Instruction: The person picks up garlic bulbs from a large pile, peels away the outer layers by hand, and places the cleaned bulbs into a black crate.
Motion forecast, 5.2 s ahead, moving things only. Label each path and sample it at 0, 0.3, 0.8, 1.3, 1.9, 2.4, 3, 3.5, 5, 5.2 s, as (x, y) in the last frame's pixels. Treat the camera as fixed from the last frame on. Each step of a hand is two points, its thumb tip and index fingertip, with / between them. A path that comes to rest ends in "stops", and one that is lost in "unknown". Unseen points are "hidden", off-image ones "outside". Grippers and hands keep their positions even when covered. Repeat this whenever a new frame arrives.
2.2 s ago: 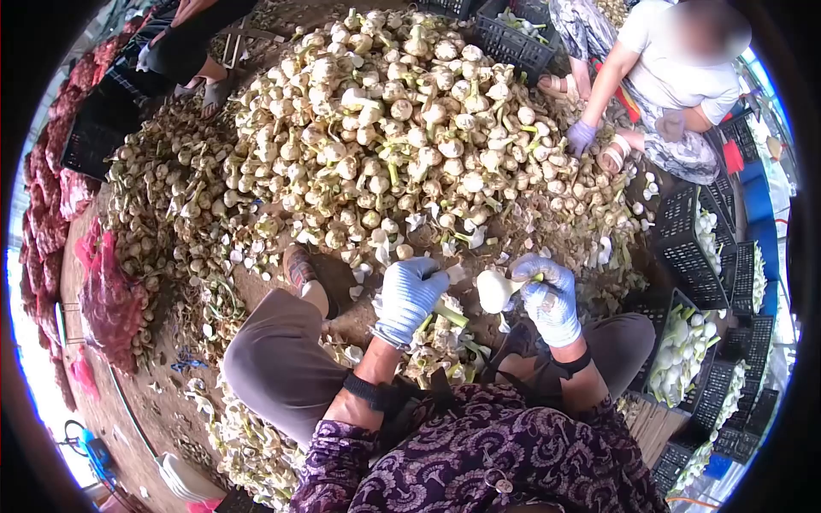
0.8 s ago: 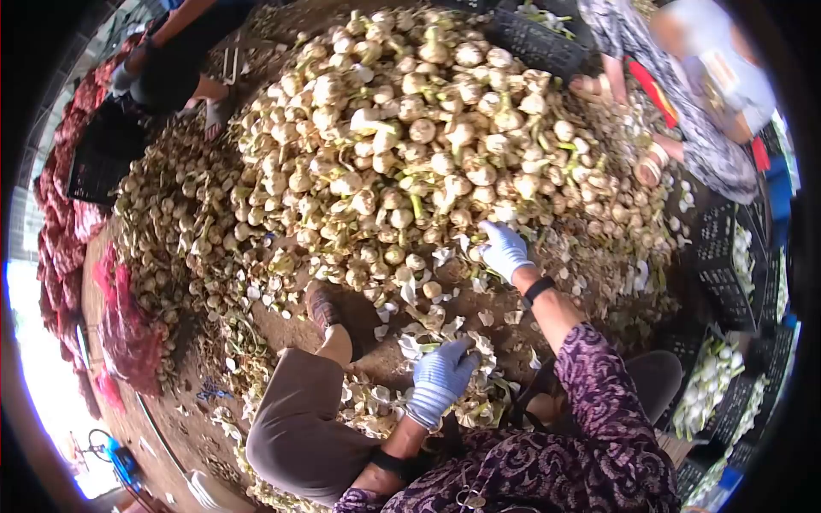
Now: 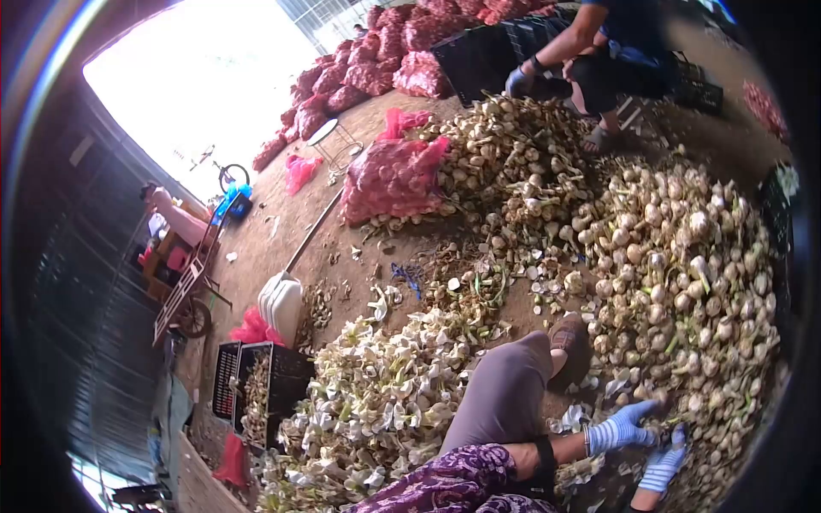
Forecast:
large garlic bulb with green stem: (658, 427) (656, 430) hidden hidden (665, 435) (668, 438) (661, 428) (656, 457) (669, 448) (676, 451)
left hand: (648, 439)/(659, 399) (644, 439)/(665, 395) (642, 425)/(659, 376) (645, 442)/(671, 407) (656, 448)/(682, 403) (664, 456)/(681, 423) (666, 407)/(670, 425) (656, 431)/(669, 408) (653, 448)/(650, 452) (641, 439)/(631, 435)
right hand: (680, 428)/(678, 418) (667, 432)/(669, 418) (673, 438)/(688, 418) (662, 410)/(668, 395) (669, 445)/(666, 438) (676, 454)/(677, 440) (693, 449)/(693, 438) (667, 461)/(667, 453) (673, 458)/(681, 452) (689, 461)/(690, 450)

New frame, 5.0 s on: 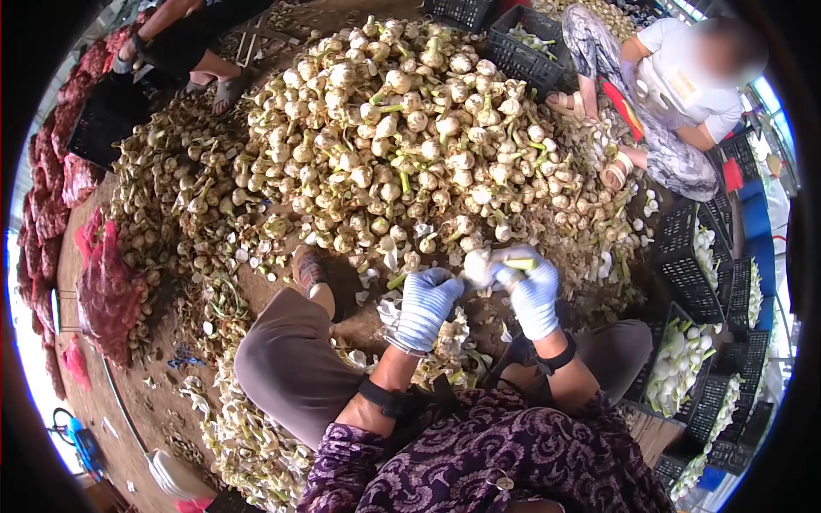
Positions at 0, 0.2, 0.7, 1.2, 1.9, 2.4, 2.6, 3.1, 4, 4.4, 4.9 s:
large garlic bulb with green stem: (480, 267) (496, 257) (482, 266) (445, 287) (434, 304) (449, 311) hidden hidden (461, 331) (456, 311) (463, 312)
garlic bulb with long green stem: hidden hidden hidden hidden (469, 236) (459, 273) (466, 278) (469, 281) (473, 292) (472, 273) (498, 284)
left hand: (464, 282)/(466, 286) (447, 283)/(434, 289) (460, 284)/(459, 274) (438, 269)/(439, 263) (444, 280)/(437, 271) (476, 290)/(451, 256) (477, 288)/(465, 259) (481, 300)/(462, 257) (486, 304)/(484, 286) (491, 294)/(467, 253) (483, 290)/(487, 279)
right hand: (497, 269)/(500, 257) (522, 250)/(510, 241) (498, 267)/(481, 259) (484, 280)/(466, 286) (466, 242)/(470, 219) (486, 264)/(483, 266) (482, 259)/(478, 260) (489, 268)/(485, 255) (474, 285)/(480, 272) (507, 263)/(493, 262) (514, 257)/(503, 260)

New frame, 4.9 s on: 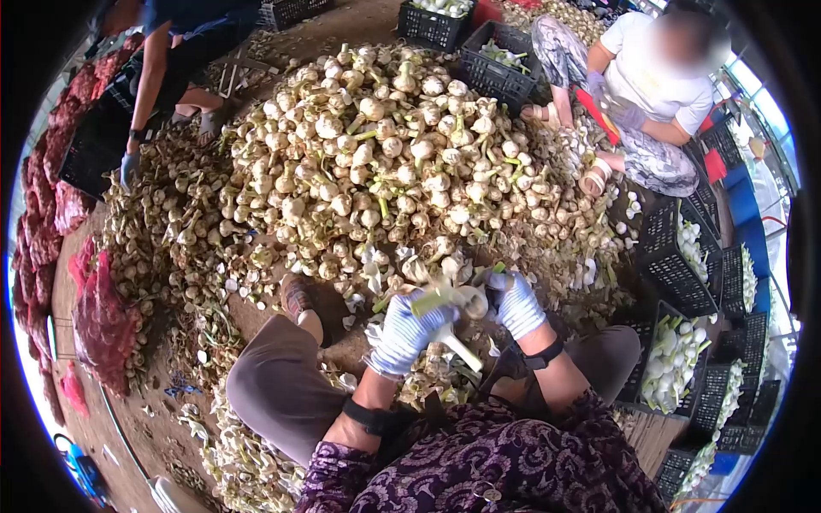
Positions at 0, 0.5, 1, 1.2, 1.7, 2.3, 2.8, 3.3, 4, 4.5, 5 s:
large garlic bulb with green stem: (437, 331) (428, 313) (420, 299) (445, 301) (498, 265) (539, 277) (640, 254) hidden hidden hidden hidden
garlic bulb with long green stem: (472, 301) (493, 269) (486, 293) (460, 331) (513, 283) (553, 313) (653, 273) hidden hidden hidden hidden
small garlic bulb with green stem: hidden hidden hidden hidden hidden hidden hidden hidden (411, 292) (433, 302) (435, 307)
left hand: (455, 309)/(459, 298) (463, 318)/(448, 314) (407, 261)/(416, 263) (431, 266)/(439, 268) (500, 303)/(491, 287) (538, 317)/(541, 320) (499, 320)/(504, 307) (466, 333)/(462, 330) (417, 301)/(406, 274) (438, 318)/(435, 289) (440, 318)/(438, 295)
right hand: (489, 274)/(479, 277) (523, 245)/(510, 255) (513, 282)/(503, 275) (481, 309)/(476, 291) (542, 270)/(510, 262) (575, 286)/(558, 273) (661, 267)/(658, 259) (514, 234)/(510, 228) (431, 269)/(423, 272) (446, 289)/(437, 275) (455, 296)/(442, 285)

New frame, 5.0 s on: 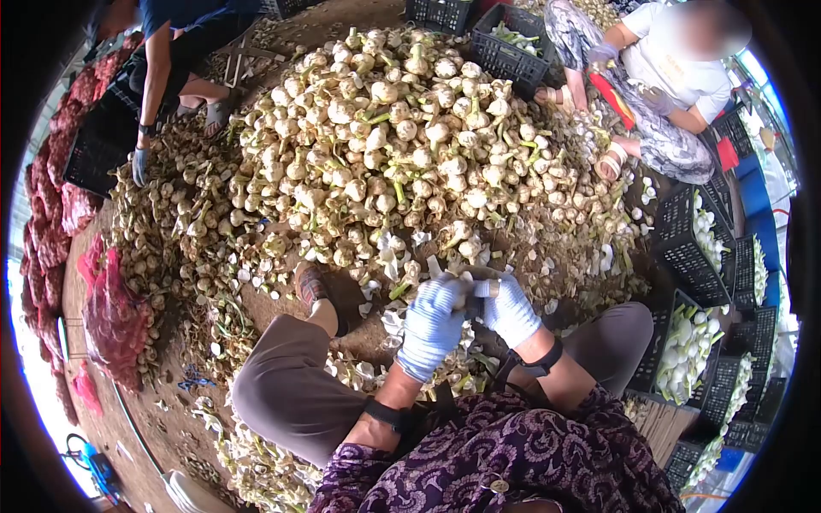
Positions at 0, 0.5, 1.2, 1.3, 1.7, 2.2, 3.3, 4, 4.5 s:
small garlic bulb with green stem: (457, 295) (453, 294) (449, 284) (450, 284) (441, 293) (454, 298) (456, 287) (469, 280) (465, 276)
left hand: (462, 305)/(461, 282) (461, 305)/(455, 278) (450, 290)/(446, 275) (456, 290)/(449, 273) (446, 294)/(442, 285) (445, 281)/(451, 285) (430, 284)/(427, 270) (444, 296)/(439, 283) (453, 330)/(452, 312)
right hand: (478, 283)/(464, 271) (466, 278)/(458, 267) (471, 290)/(463, 262) (473, 285)/(465, 263) (467, 304)/(453, 281) (465, 298)/(458, 271) (475, 276)/(468, 272) (487, 269)/(478, 264) (481, 264)/(474, 264)

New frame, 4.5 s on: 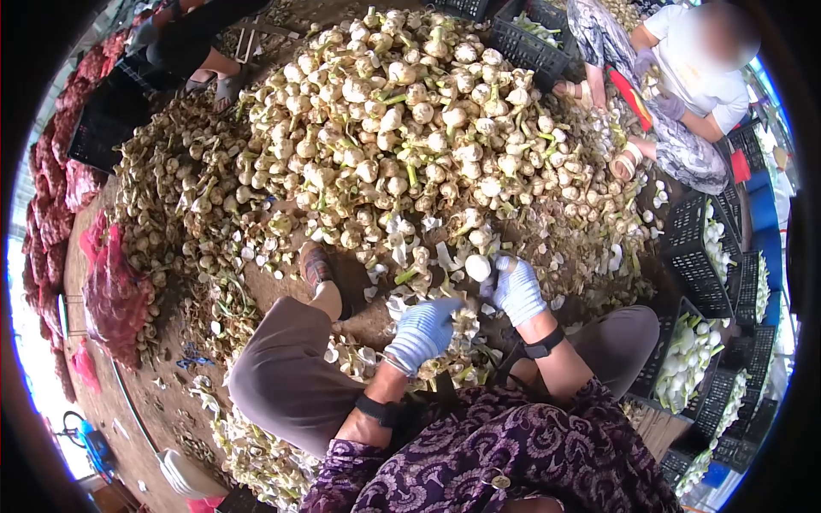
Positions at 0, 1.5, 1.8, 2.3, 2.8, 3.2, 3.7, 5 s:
round brownish garlic bulb: hidden (450, 260) (465, 278) (469, 287) (477, 287) (487, 281) (488, 290) (488, 283)
left hand: (462, 321)/(462, 303) (447, 280)/(435, 263) (469, 288)/(455, 265) (483, 305)/(463, 272) (478, 301)/(477, 274) (478, 297)/(476, 270) (483, 301)/(483, 272) (478, 299)/(476, 265)
right hand: (495, 255)/(488, 255) (457, 264)/(456, 251) (482, 280)/(477, 263) (494, 282)/(484, 273) (498, 288)/(486, 273) (534, 277)/(509, 265) (515, 286)/(506, 278) (520, 264)/(518, 258)

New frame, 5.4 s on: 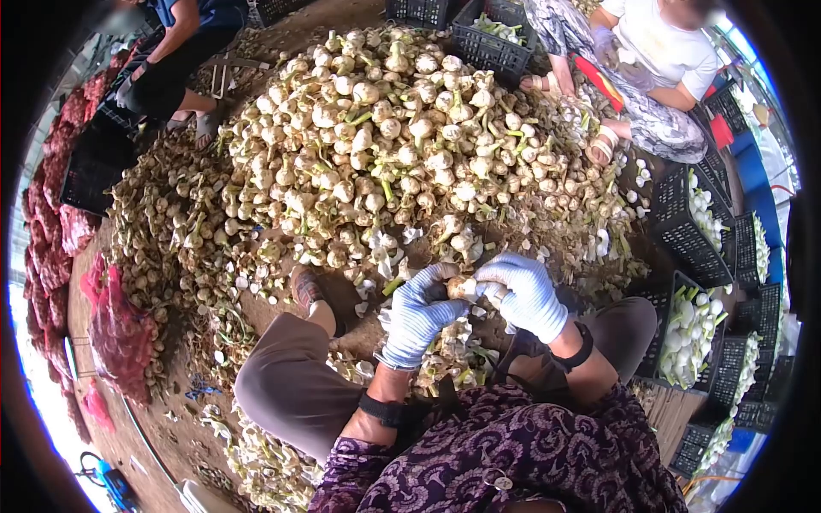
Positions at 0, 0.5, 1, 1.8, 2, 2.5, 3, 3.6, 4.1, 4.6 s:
left hand: (466, 306)/(457, 270) (461, 296)/(451, 266) (467, 309)/(455, 262) (466, 301)/(453, 257) (461, 300)/(454, 271) (454, 295)/(456, 282) (441, 288)/(442, 279) (458, 295)/(456, 293) (435, 282)/(438, 284) (460, 293)/(456, 292)
right hand: (485, 283)/(481, 275) (482, 282)/(475, 277) (485, 288)/(479, 274) (470, 302)/(468, 263) (468, 305)/(467, 263) (479, 307)/(474, 270) (485, 305)/(473, 271) (473, 312)/(472, 270) (486, 301)/(476, 270) (473, 307)/(475, 273)

